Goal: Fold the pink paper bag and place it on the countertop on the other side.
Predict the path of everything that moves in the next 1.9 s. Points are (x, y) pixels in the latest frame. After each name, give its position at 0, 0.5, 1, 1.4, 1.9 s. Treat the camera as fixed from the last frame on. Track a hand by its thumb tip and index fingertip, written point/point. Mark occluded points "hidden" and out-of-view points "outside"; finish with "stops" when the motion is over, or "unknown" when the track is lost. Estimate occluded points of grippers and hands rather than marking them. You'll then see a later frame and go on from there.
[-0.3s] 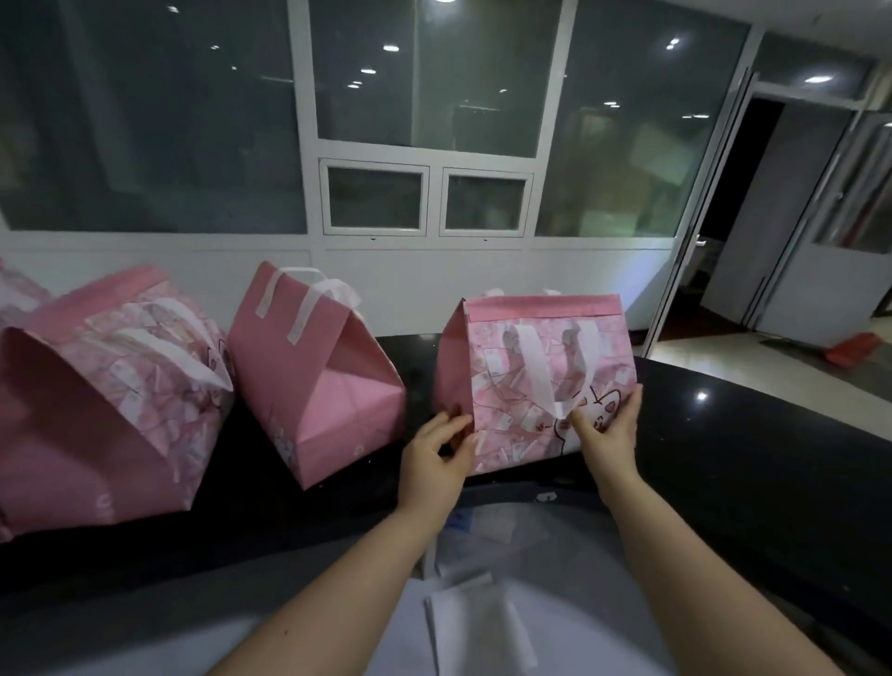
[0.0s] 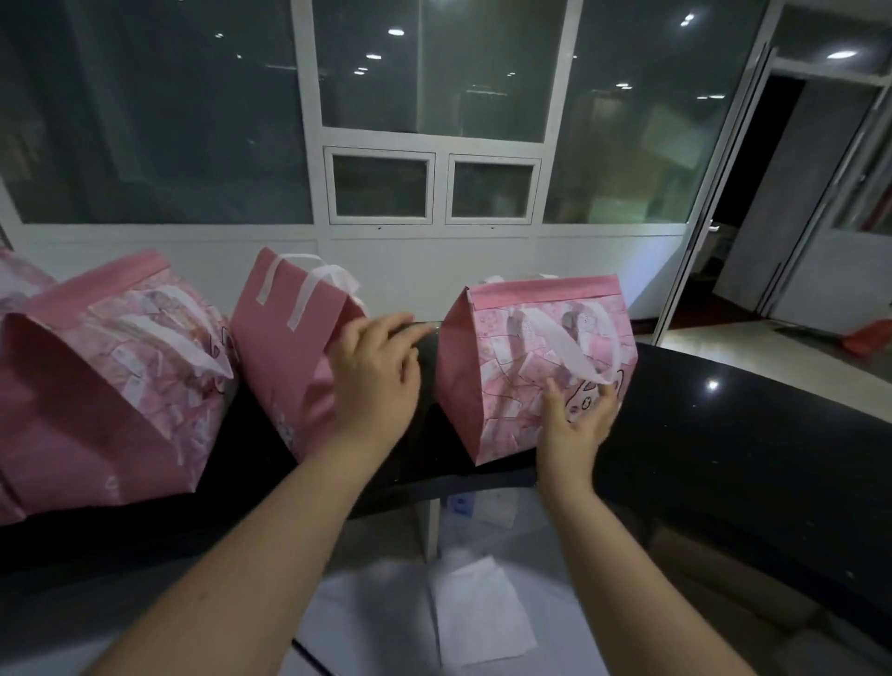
pink patterned bag with cat print and white handles: (537, 365) (539, 356) (532, 359) (443, 374) (414, 362)
pink bag with white handles: (295, 351) (294, 378) (253, 375) (265, 381) (265, 381)
left hand: (404, 349)/(421, 324) (292, 340)/(323, 334) (379, 384)/(392, 343) (424, 426)/(372, 364) (391, 406)/(365, 391)
right hand: (545, 383)/(600, 373) (486, 401)/(513, 367) (493, 395)/(488, 390) (493, 403)/(488, 402) (439, 406)/(453, 376)

